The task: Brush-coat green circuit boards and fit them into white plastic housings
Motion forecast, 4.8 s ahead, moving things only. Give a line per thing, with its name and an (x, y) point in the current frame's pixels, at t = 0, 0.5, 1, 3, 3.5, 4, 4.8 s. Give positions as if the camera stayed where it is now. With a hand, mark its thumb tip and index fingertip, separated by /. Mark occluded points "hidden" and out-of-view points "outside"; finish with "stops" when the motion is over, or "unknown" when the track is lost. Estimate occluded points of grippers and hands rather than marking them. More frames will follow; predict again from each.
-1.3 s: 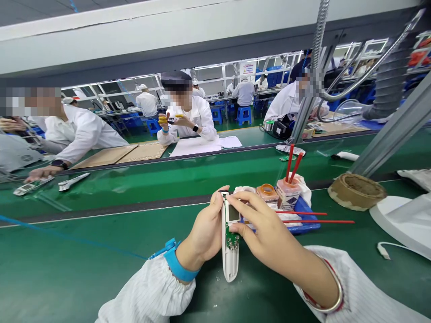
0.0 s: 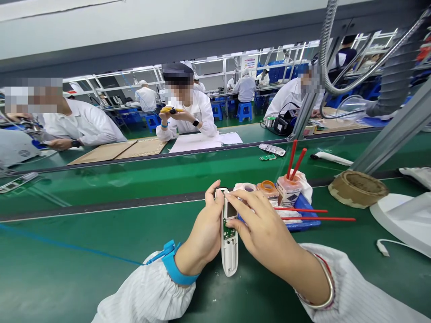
white plastic housing with fitted circuit board: (230, 233) (227, 232) (225, 222) (204, 172) (209, 170) stops
white plastic housing: (272, 149) (272, 149) (272, 149) (272, 149) (229, 135) (211, 101) (205, 169)
green circuit board: (267, 158) (267, 158) (267, 158) (267, 158) (267, 158) (213, 122) (224, 180)
red-handled brush: (288, 210) (288, 210) (288, 210) (288, 210) (294, 199) (302, 186) (271, 172)
left hand: (219, 189)/(221, 181) (237, 198)/(238, 185) (234, 199)/(230, 184) (216, 161)/(214, 158) (222, 155)/(223, 150) (202, 134)/(199, 130) (211, 177)/(211, 168)
right hand: (232, 216)/(225, 197) (228, 221)/(238, 181) (230, 210)/(216, 202) (276, 210)/(271, 210) unknown

